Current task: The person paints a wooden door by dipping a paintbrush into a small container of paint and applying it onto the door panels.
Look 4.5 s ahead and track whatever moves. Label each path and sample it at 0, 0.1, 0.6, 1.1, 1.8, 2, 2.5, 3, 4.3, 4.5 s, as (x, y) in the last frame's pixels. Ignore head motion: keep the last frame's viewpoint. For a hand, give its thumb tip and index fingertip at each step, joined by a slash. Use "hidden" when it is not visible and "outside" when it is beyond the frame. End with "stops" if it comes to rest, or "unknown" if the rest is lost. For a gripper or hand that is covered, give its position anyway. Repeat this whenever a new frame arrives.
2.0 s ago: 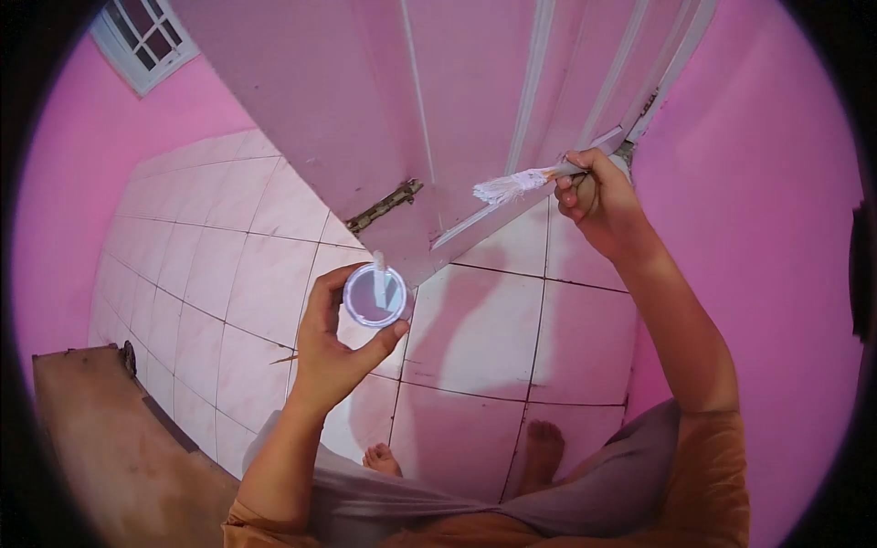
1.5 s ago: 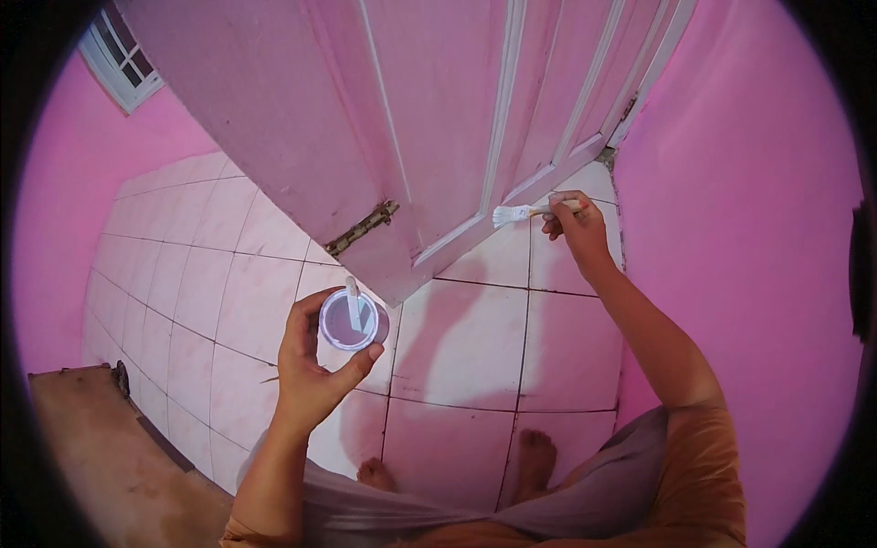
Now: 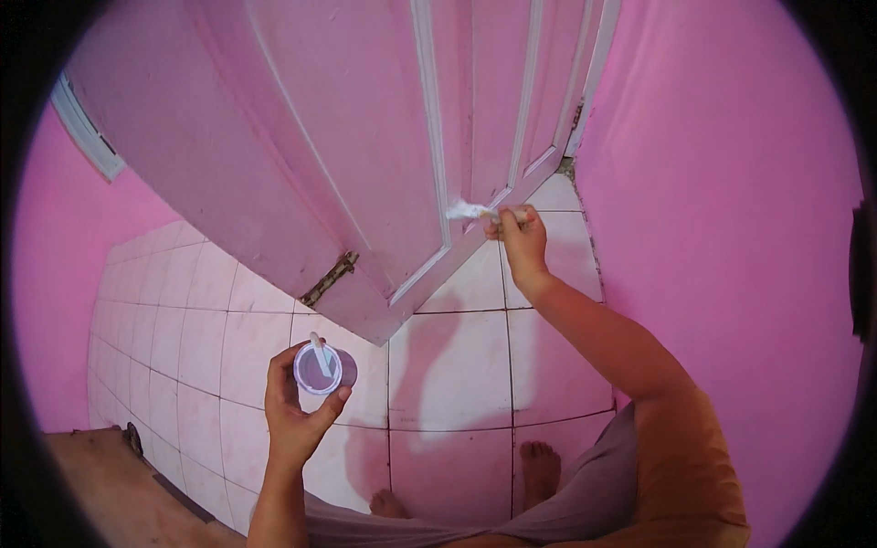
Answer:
wooden-handled paintbrush: (484, 212) (489, 227) (510, 98) (485, 226) (490, 224) (487, 236) (480, 244) (479, 237) (498, 11) outside
right hand: (504, 208)/(505, 213) (501, 219)/(505, 225) (544, 110)/(542, 114) (500, 215)/(504, 222) (506, 217)/(506, 220) (495, 227)/(497, 232) (488, 236)/(488, 241) (488, 232)/(489, 237) (535, 0)/(516, 12) outside

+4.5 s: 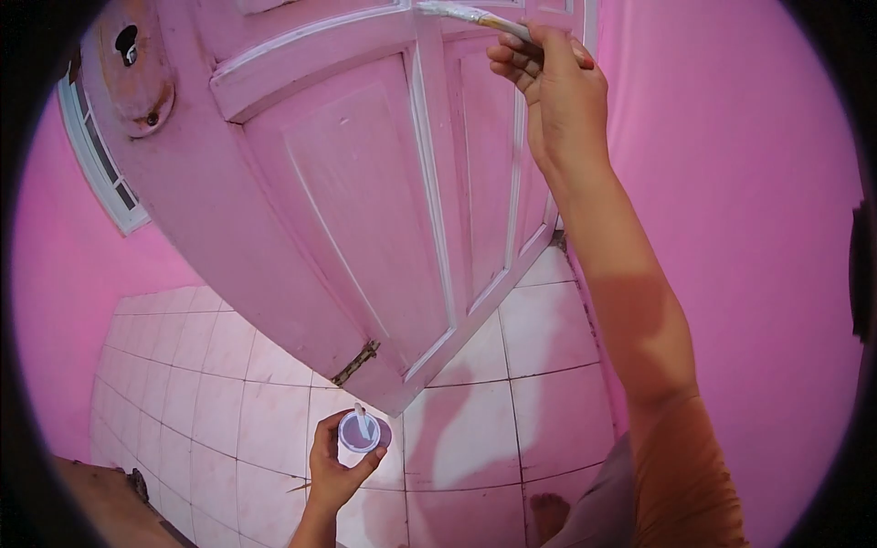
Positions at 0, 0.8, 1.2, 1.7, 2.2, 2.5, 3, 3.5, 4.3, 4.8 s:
wooden-handled paintbrush: (491, 19) outside (494, 170) (481, 127) (511, 299) (502, 327) (475, 343) (466, 343) (444, 330) (414, 354)
right hand: (533, 33)/(521, 44) outside/(517, 1) (519, 149)/(514, 162) (508, 128)/(497, 135) (527, 285)/(522, 290) (510, 316)/(508, 319) (481, 339)/(479, 338) (471, 336)/(474, 337) (464, 315)/(463, 314) (441, 338)/(437, 330)

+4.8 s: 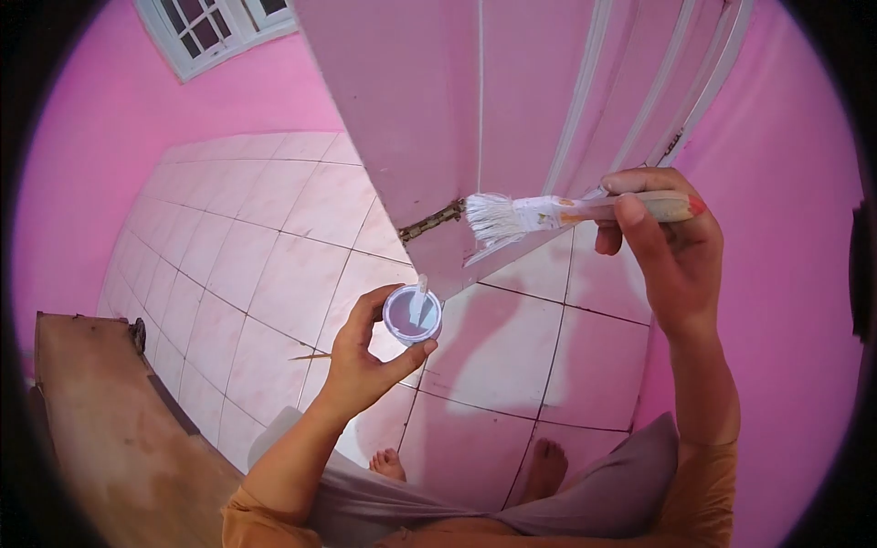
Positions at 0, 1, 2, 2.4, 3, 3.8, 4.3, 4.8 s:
wooden-handled paintbrush: (569, 211) (478, 318) (504, 280) (518, 275) (608, 195) (669, 77) (608, 191) (695, 19)
small round paint container: (412, 314) (447, 330) (450, 315) (463, 307) (461, 295) (443, 299) (433, 301) (436, 300)
left hand: (433, 347)/(404, 289) (459, 363)/(441, 303) (466, 350)/(446, 291) (480, 340)/(456, 282) (481, 326)/(456, 271) (464, 331)/(438, 279) (453, 332)/(428, 278) (454, 332)/(429, 278)
right hand: (622, 199)/(610, 190) (474, 327)/(486, 317) (540, 244)/(532, 257) (553, 246)/(543, 263) (647, 190)/(635, 197) (690, 85)/(684, 91) (614, 183)/(618, 191) (709, 32)/(702, 42)

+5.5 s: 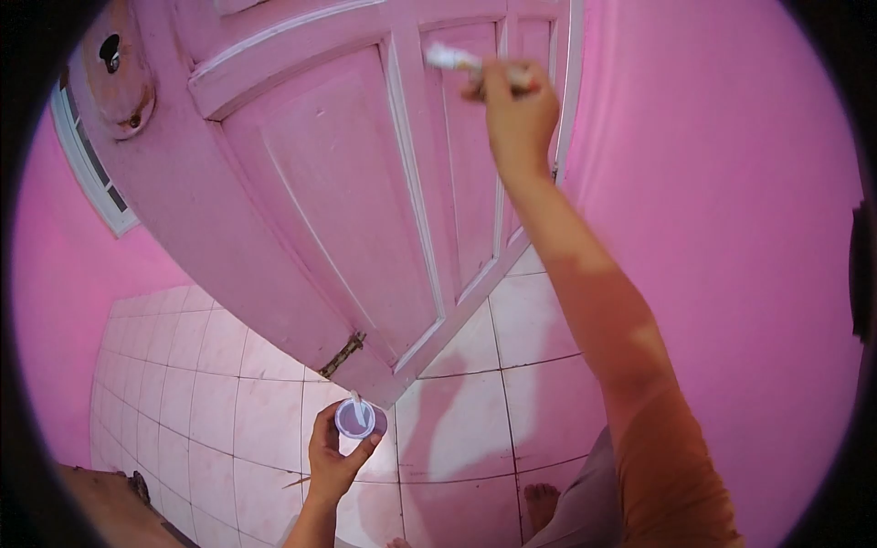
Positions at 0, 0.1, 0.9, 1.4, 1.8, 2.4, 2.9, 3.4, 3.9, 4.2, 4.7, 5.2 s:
wooden-handled paintbrush: (470, 64) (480, 144) (474, 48) (481, 273) (475, 186) (474, 268) (479, 275) (478, 238) (471, 290) (488, 238) (390, 379) (369, 413)
right hand: (494, 66)/(495, 78) (493, 127)/(494, 137) (494, 46)/(495, 56) (489, 261)/(493, 268) (493, 196)/(490, 196) (478, 260)/(478, 266) (487, 270)/(487, 272) (485, 243)/(484, 242) (472, 287)/(479, 287) (506, 231)/(501, 233) (406, 368)/(403, 360) (371, 416)/(377, 409)

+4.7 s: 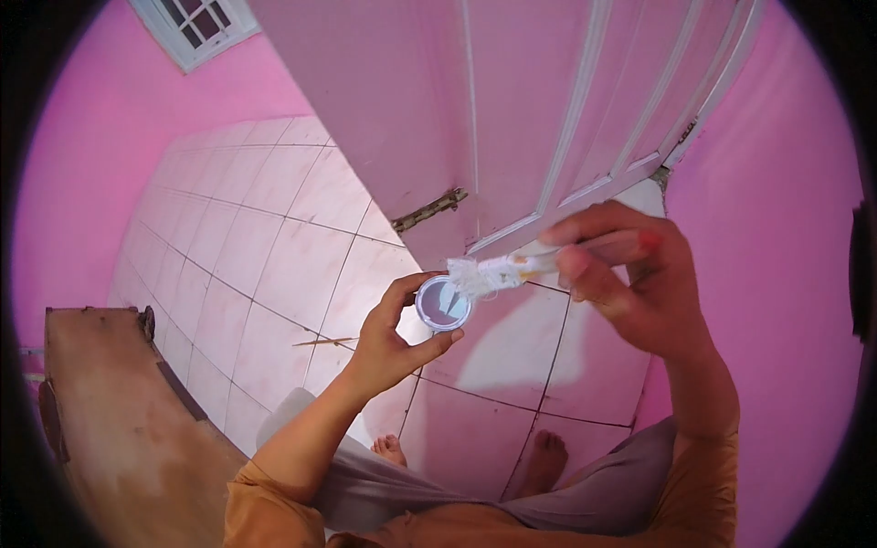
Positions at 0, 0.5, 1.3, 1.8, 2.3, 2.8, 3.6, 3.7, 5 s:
wooden-handled paintbrush: (534, 263) (466, 303) (487, 277) (497, 266) (495, 262) (621, 175) (613, 167) (628, 147) (621, 168)
right hand: (570, 254)/(564, 241) (469, 308)/(477, 301) (508, 249)/(507, 259) (529, 223)/(526, 243) (532, 224)/(529, 245) (652, 169)/(641, 177) (625, 165)/(617, 165) (640, 151)/(631, 148) (638, 162)/(628, 170)

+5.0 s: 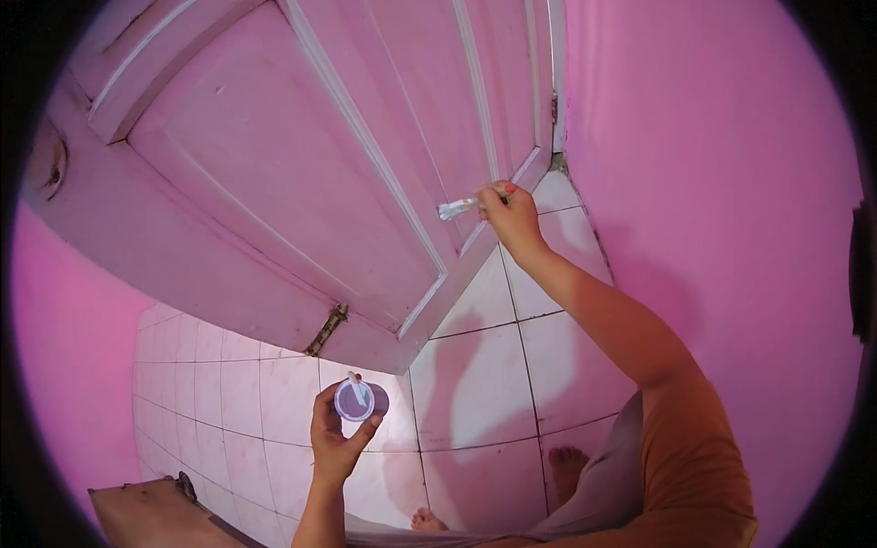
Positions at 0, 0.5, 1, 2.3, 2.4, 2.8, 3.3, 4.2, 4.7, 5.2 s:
wooden-handled paintbrush: (471, 203) (442, 103) (441, 125) (475, 236) (479, 248) (478, 238) (504, 219) (507, 196) (511, 178) (346, 355)
right hand: (483, 187)/(480, 199) (471, 109)/(454, 107) (456, 118)/(449, 132) (485, 229)/(479, 233) (486, 239)/(484, 246) (487, 229)/(486, 240) (512, 210)/(511, 218) (520, 188)/(517, 194) (526, 164)/(522, 173) (355, 318)/(364, 323)

